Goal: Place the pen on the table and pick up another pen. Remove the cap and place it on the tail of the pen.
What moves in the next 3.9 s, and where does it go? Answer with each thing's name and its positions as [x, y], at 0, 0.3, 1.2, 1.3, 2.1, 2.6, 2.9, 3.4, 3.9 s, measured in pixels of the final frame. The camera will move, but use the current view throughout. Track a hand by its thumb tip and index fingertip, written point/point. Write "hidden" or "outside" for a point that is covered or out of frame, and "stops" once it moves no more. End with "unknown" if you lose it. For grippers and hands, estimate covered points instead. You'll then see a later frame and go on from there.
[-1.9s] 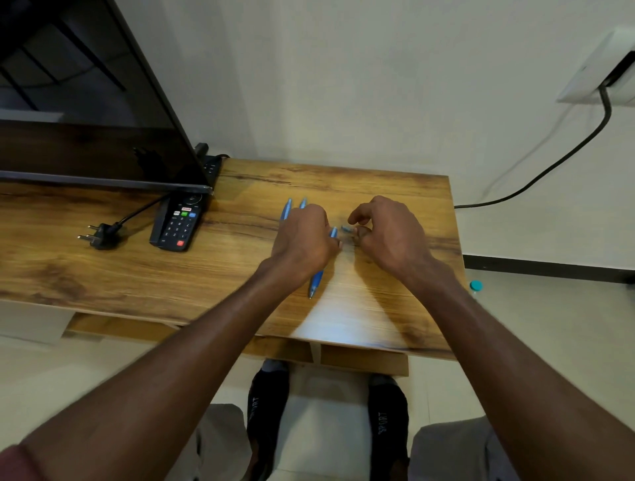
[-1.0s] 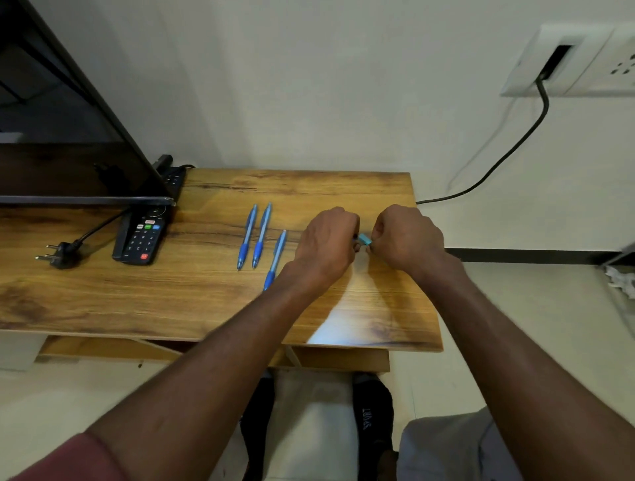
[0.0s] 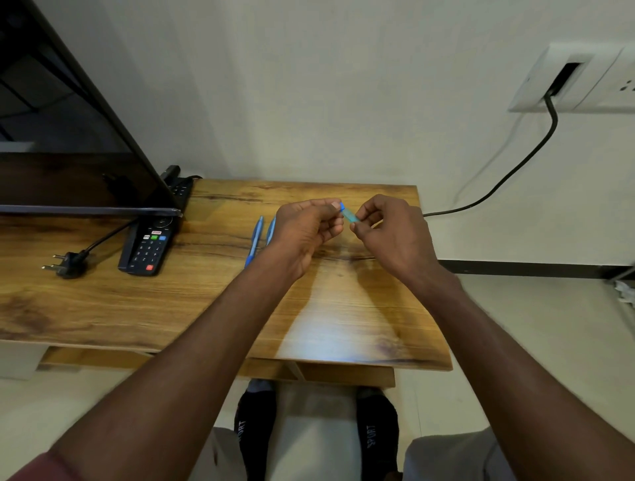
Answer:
blue retractable pen: [280, 277] [280, 277] [280, 277] [280, 277] [280, 277] [264, 284] [268, 266] [306, 221] [307, 220]
teal pen with blue end: [350, 215] [347, 218] [351, 220] [351, 223] [343, 242] [339, 253] stops
small grey pen cap: [317, 244] [317, 244] [317, 244] [317, 244] [317, 244] [320, 231] [322, 221] [326, 205] [326, 204]
left hand: [338, 212]/[340, 210] [337, 213]/[337, 212] [338, 223]/[340, 216] [338, 226]/[340, 219] [294, 253]/[277, 248] [287, 254]/[279, 255] [295, 244]/[283, 246] [320, 224]/[315, 218] [319, 224]/[315, 214]
right hand: [353, 222]/[358, 218] [351, 226]/[354, 220] [353, 225]/[357, 221] [354, 230]/[357, 226] [330, 239]/[333, 236] [316, 247]/[309, 244] [319, 232]/[305, 230] [331, 205]/[325, 196] [332, 204]/[325, 194]

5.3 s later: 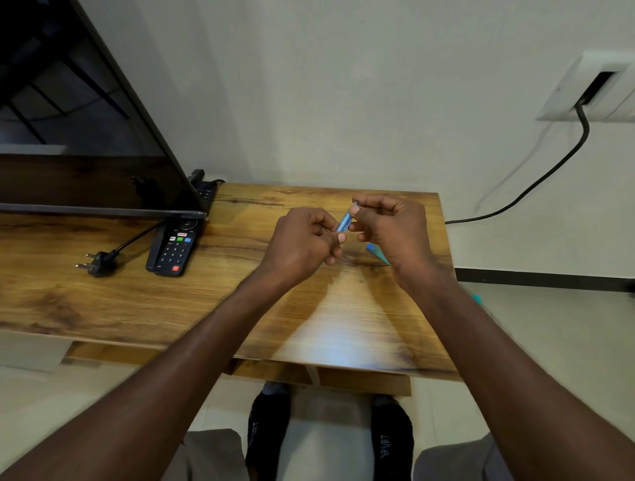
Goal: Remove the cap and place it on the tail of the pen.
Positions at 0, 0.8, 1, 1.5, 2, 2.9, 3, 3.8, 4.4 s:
blue retractable pen: [341, 227] [351, 228] [352, 231] [371, 219] [402, 222] [404, 225] [403, 226] [403, 220] [403, 218]
left hand: [340, 236]/[336, 236] [344, 232]/[345, 243] [346, 235]/[346, 244] [350, 249]/[342, 244] [333, 236]/[347, 252] [350, 242]/[364, 258] [351, 242]/[364, 258] [352, 247]/[364, 263] [352, 247]/[366, 263]
right hand: [355, 211]/[355, 203] [376, 189]/[369, 191] [376, 186]/[363, 194] [397, 185]/[377, 203] [437, 194]/[418, 212] [436, 192]/[423, 217] [434, 192]/[423, 217] [434, 181]/[420, 213] [432, 178]/[420, 212]

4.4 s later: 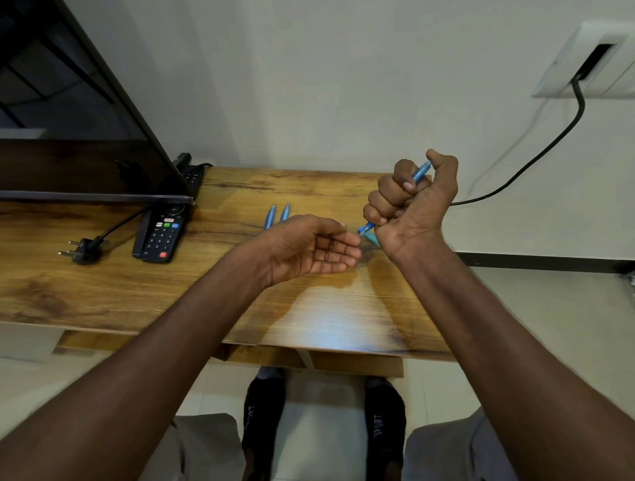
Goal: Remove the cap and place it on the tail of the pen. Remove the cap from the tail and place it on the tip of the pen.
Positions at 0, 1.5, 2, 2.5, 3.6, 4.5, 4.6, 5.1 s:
blue retractable pen: [395, 198] [399, 200] [397, 198] [397, 197] [395, 200] [391, 204] [389, 200] [380, 193]
left hand: [343, 229]/[357, 246] [343, 228]/[357, 245] [343, 228]/[358, 245] [346, 227]/[359, 243] [347, 226]/[359, 243] [358, 233]/[355, 240] [358, 236]/[355, 239] [352, 235]/[346, 237]
right hand: [424, 156]/[411, 192] [432, 158]/[417, 192] [429, 154]/[414, 190] [428, 156]/[414, 190] [425, 161]/[412, 193] [416, 162]/[402, 194] [417, 158]/[399, 191] [409, 154]/[389, 187]

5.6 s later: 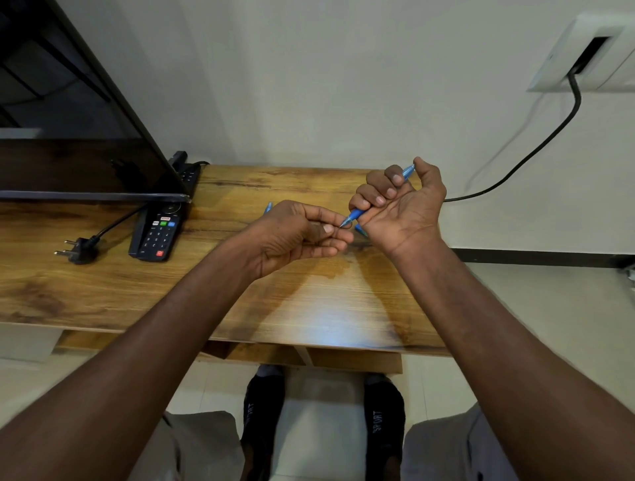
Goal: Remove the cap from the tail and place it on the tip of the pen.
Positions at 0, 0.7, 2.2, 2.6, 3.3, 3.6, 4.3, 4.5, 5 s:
blue retractable pen: [378, 194] [377, 194] [388, 201] [388, 199] [386, 204] stops
left hand: [328, 235]/[344, 228] [328, 235]/[344, 227] [337, 239]/[353, 232] stops
right hand: [411, 160]/[397, 185] [409, 158]/[395, 183] [420, 164]/[410, 191] stops

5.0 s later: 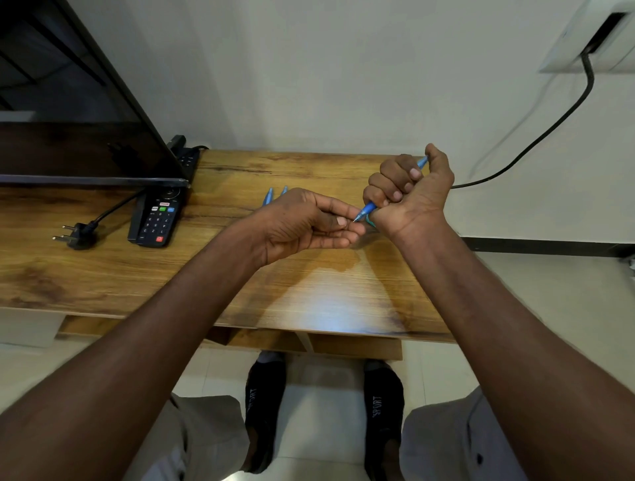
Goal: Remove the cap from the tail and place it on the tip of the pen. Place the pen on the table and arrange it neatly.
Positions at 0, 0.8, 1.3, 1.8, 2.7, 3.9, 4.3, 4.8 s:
blue retractable pen: [390, 189] [390, 191] [392, 188] [392, 183] [390, 183] [393, 182] [387, 181] [372, 177]
left hand: [341, 229]/[357, 221] [340, 229]/[356, 221] [342, 228]/[358, 219] [344, 227]/[359, 218] [345, 230]/[358, 221] [347, 234]/[361, 219] [348, 235]/[357, 222] [352, 219]/[352, 228]
right hand: [420, 149]/[414, 178] [417, 152]/[414, 179] [421, 147]/[416, 177] [421, 137]/[415, 173] [417, 136]/[414, 173] [420, 137]/[416, 172] [405, 129]/[405, 171] [397, 125]/[370, 162]

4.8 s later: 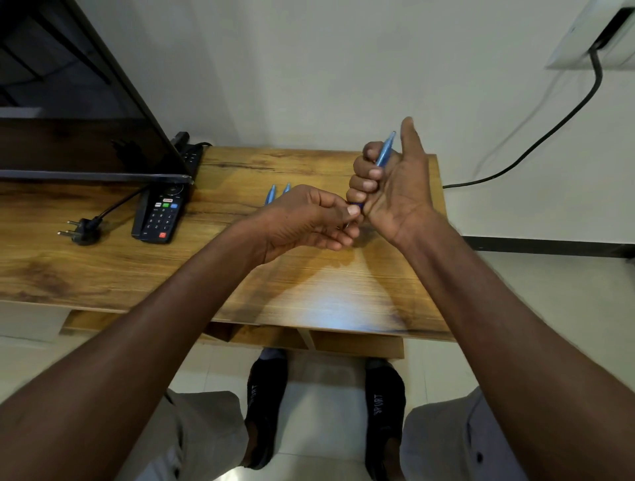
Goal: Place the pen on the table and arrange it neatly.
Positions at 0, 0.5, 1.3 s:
blue retractable pen: [375, 175] [301, 199] [301, 214]
left hand: [354, 216]/[354, 226] [304, 230]/[299, 238] [316, 225]/[293, 234]
right hand: [400, 122]/[372, 160] [334, 205]/[322, 198] [375, 223]/[382, 219]

